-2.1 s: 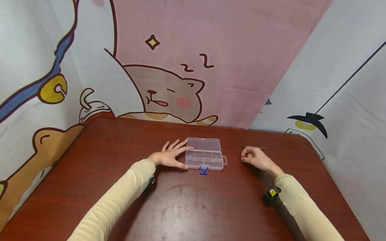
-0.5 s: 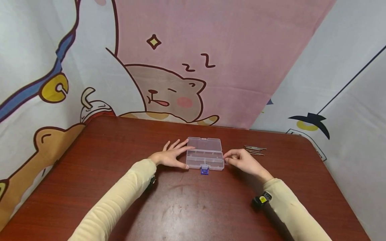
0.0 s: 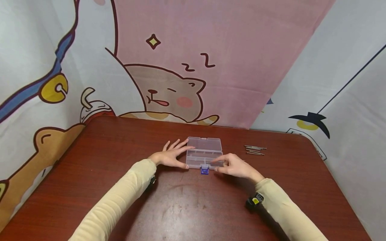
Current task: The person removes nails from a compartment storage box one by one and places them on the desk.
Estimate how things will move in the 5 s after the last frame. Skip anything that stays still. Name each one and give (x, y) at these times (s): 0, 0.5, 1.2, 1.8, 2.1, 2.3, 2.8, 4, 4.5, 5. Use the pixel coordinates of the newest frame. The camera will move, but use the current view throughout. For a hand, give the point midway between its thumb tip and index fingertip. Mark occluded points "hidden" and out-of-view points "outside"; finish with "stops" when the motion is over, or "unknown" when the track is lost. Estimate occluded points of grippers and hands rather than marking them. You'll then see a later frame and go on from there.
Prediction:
small metal nail: hidden hidden hidden hidden hidden hidden (211, 165) (214, 161) (226, 161) (241, 161)
right hand: (218, 166) (217, 169) (216, 168) (216, 169) (216, 170) (215, 170) (215, 168) (219, 163) (231, 162) (246, 162)

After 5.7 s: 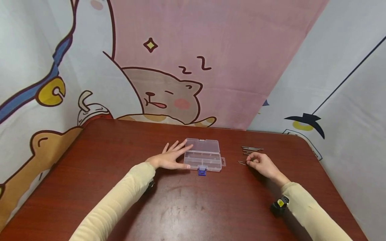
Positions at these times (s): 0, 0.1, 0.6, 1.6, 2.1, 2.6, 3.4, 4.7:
right hand: (252, 162) (251, 163) (249, 163) (219, 166) (213, 170) (212, 171) stops

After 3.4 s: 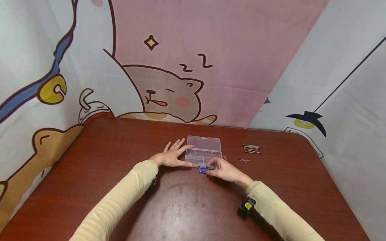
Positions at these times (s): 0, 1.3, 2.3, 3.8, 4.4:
small metal nail: hidden hidden (210, 165) (225, 161) hidden
right hand: (212, 170) (212, 171) (212, 167) (231, 163) unknown

